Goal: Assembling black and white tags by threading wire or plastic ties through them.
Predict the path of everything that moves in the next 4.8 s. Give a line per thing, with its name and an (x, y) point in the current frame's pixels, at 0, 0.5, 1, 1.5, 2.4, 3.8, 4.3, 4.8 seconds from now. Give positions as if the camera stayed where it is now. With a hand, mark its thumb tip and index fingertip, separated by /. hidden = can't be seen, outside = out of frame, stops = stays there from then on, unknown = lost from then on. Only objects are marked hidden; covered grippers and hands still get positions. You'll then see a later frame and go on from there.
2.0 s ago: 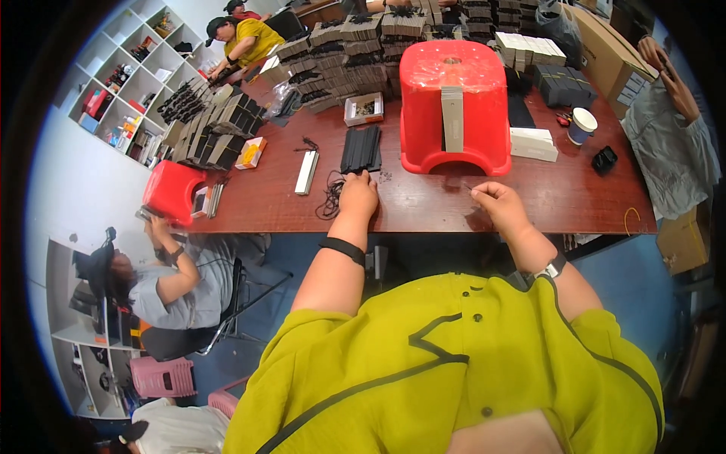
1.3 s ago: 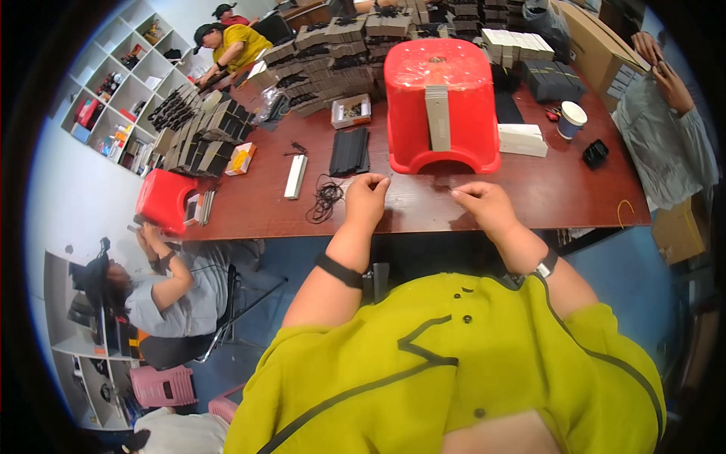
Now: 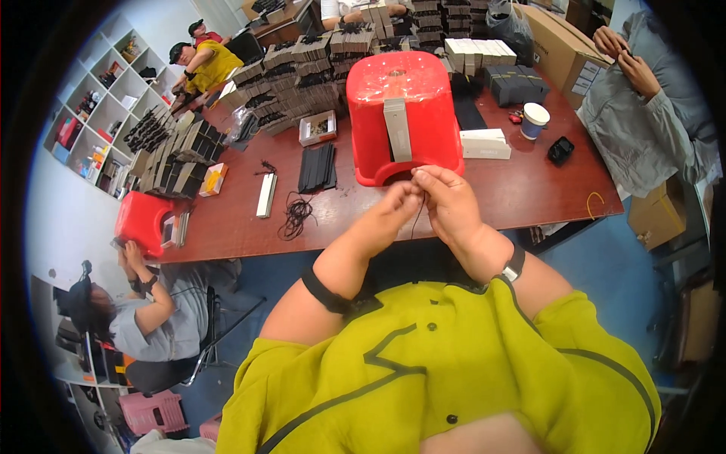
black cord: (417, 216) (408, 196) (411, 202) (410, 212) (401, 215) (396, 202) (402, 234) (413, 219)
left hand: (415, 200)/(412, 190) (359, 197)/(356, 193) (406, 208)/(400, 186) (402, 210)/(399, 210) (391, 213)/(384, 212) (391, 206)/(391, 203) (398, 234)/(400, 228) (390, 203)/(392, 203)
right hand: (419, 177)/(411, 173) (455, 169)/(452, 168) (419, 196)/(414, 198) (416, 213)/(412, 216) (411, 216)/(409, 221) (400, 202)/(403, 203) (409, 244)/(412, 235) (403, 203)/(401, 205)

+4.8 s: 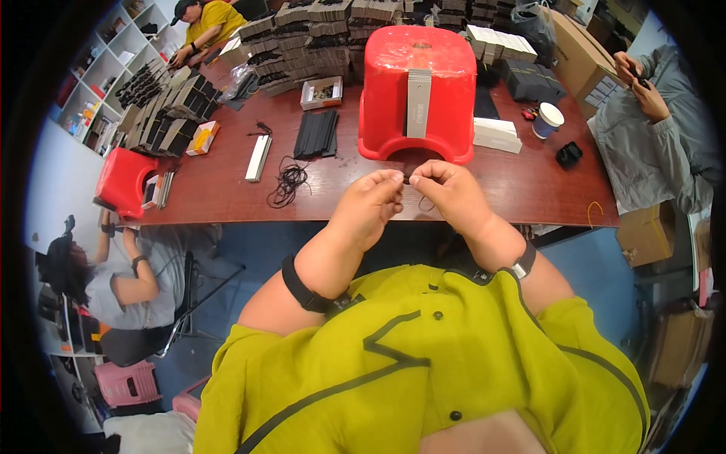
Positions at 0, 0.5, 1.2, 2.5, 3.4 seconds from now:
black cord: (421, 199) (415, 201) (408, 182) (412, 103) (384, 118)
long grey-white tag: (417, 107) (417, 107) (417, 107) (415, 112) (399, 122)
left hand: (399, 178)/(400, 179) (404, 192)/(399, 185) (367, 152)/(373, 155) (411, 127)/(406, 102) (395, 122)/(399, 107)
right hand: (413, 181)/(410, 182) (411, 186)/(409, 188) (422, 188)/(418, 173) (416, 126)/(437, 100) (409, 134)/(410, 126)

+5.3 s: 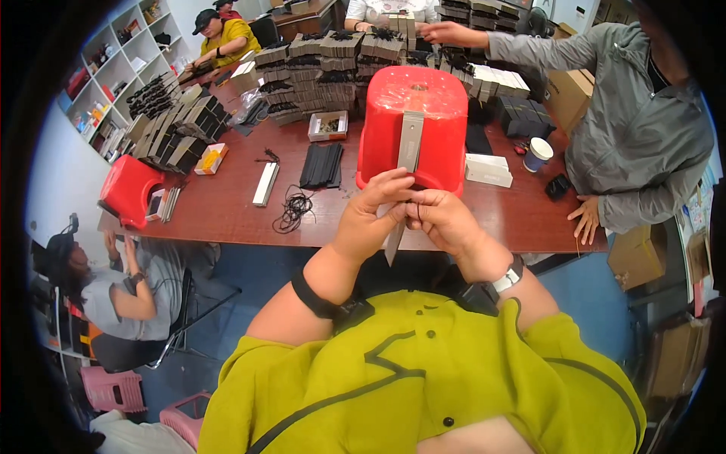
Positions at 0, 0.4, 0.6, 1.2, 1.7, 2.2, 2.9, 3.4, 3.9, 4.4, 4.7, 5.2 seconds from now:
black cord: (416, 210) (408, 212) (427, 194) (471, 205) (374, 173) (294, 154) stops
long grey-white tag: (394, 238) (382, 225) (395, 227) (446, 236) (292, 162) (280, 186) stops
black cord: hidden hidden hidden hidden hidden hidden (262, 139) (343, 201) (353, 190) (407, 204) (412, 204) (416, 202)
left hand: (404, 208)/(407, 182) (406, 226)/(408, 200) (410, 231)/(410, 205) (422, 253)/(429, 222) (281, 182)/(283, 181) (296, 194)/(287, 192) (253, 115)/(256, 117) (344, 194)/(338, 192) (355, 191)/(353, 195) (398, 200)/(400, 205) (406, 205)/(403, 205) (412, 211)/(408, 212)
right hand: (412, 200)/(401, 201) (425, 211)/(432, 208) (448, 168)/(445, 170) (477, 167)/(473, 173) (456, 187)/(450, 188) (442, 213)/(440, 215) (442, 212)/(439, 213) (441, 213)/(438, 214) (436, 214)/(435, 213) (417, 204)/(412, 202) (429, 197)/(427, 195) (431, 200)/(431, 198)

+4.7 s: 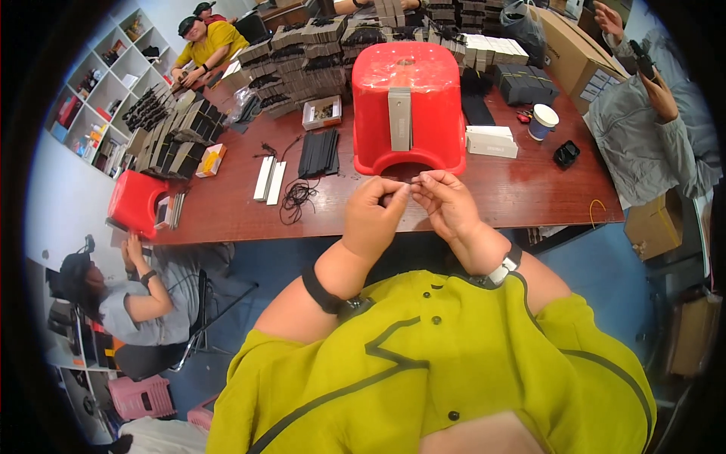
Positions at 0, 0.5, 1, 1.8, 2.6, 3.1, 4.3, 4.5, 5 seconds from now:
black cord: (408, 185) (412, 183) (406, 188) (402, 202) (393, 203) (404, 196) (432, 181) (420, 180) (425, 206)
left hand: (402, 187)/(399, 188) (408, 193)/(403, 194) (407, 195)/(404, 190) (400, 205)/(403, 197) (386, 192)/(385, 195) (390, 198)/(388, 200) (396, 210)/(396, 214) (367, 193)/(365, 195) (384, 201)/(389, 196)
right hand: (427, 177)/(424, 174) (428, 179)/(428, 177) (416, 194)/(417, 193) (408, 201)/(419, 191) (398, 207)/(391, 203) (436, 170)/(434, 173) (479, 152)/(479, 152) (488, 151)/(487, 153) (454, 168)/(450, 172)

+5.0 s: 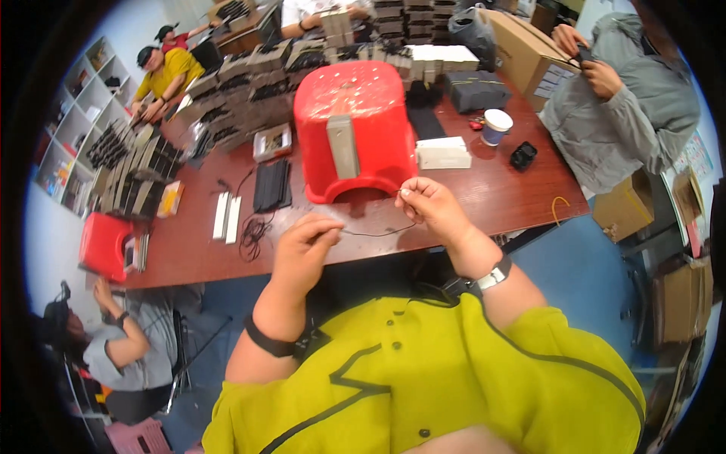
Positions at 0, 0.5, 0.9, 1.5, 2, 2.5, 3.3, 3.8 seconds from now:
black cord: (378, 234) (376, 236) (377, 238) (358, 228) (358, 237) (356, 236) (355, 214) (354, 222)
left hand: (336, 234)/(340, 228) (362, 234)/(350, 204) (364, 235)/(360, 217) (344, 236)/(336, 212) (356, 243)/(352, 237) (352, 245)/(344, 245) (344, 213)/(348, 210) (347, 231)/(352, 225)
right hand: (404, 191)/(401, 195) (379, 212)/(371, 216) (374, 221)/(370, 224) (370, 225)/(370, 229) (367, 233)/(367, 228) (365, 237)/(363, 234) (355, 222)/(346, 215) (363, 224)/(359, 221)

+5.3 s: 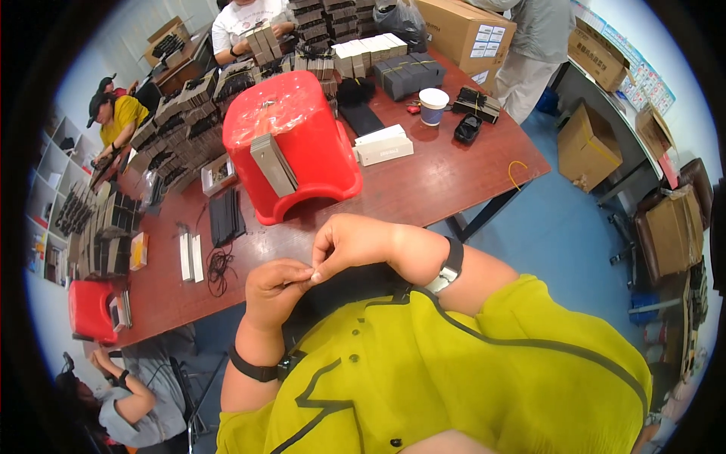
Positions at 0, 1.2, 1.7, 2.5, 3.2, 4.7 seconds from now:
black cord: (313, 276) (307, 247) (301, 239) (259, 161) (277, 165) (271, 172)
left hand: (313, 281)/(308, 275) (305, 253)/(298, 250) (286, 247)/(284, 245) (235, 161)/(235, 163) (283, 184)/(273, 169) (277, 190)/(266, 171)
right hand: (319, 281)/(321, 273) (310, 239)/(312, 245) (311, 239)/(310, 240) (285, 145)/(288, 125) (276, 209)/(289, 162) (276, 191)/(287, 161)

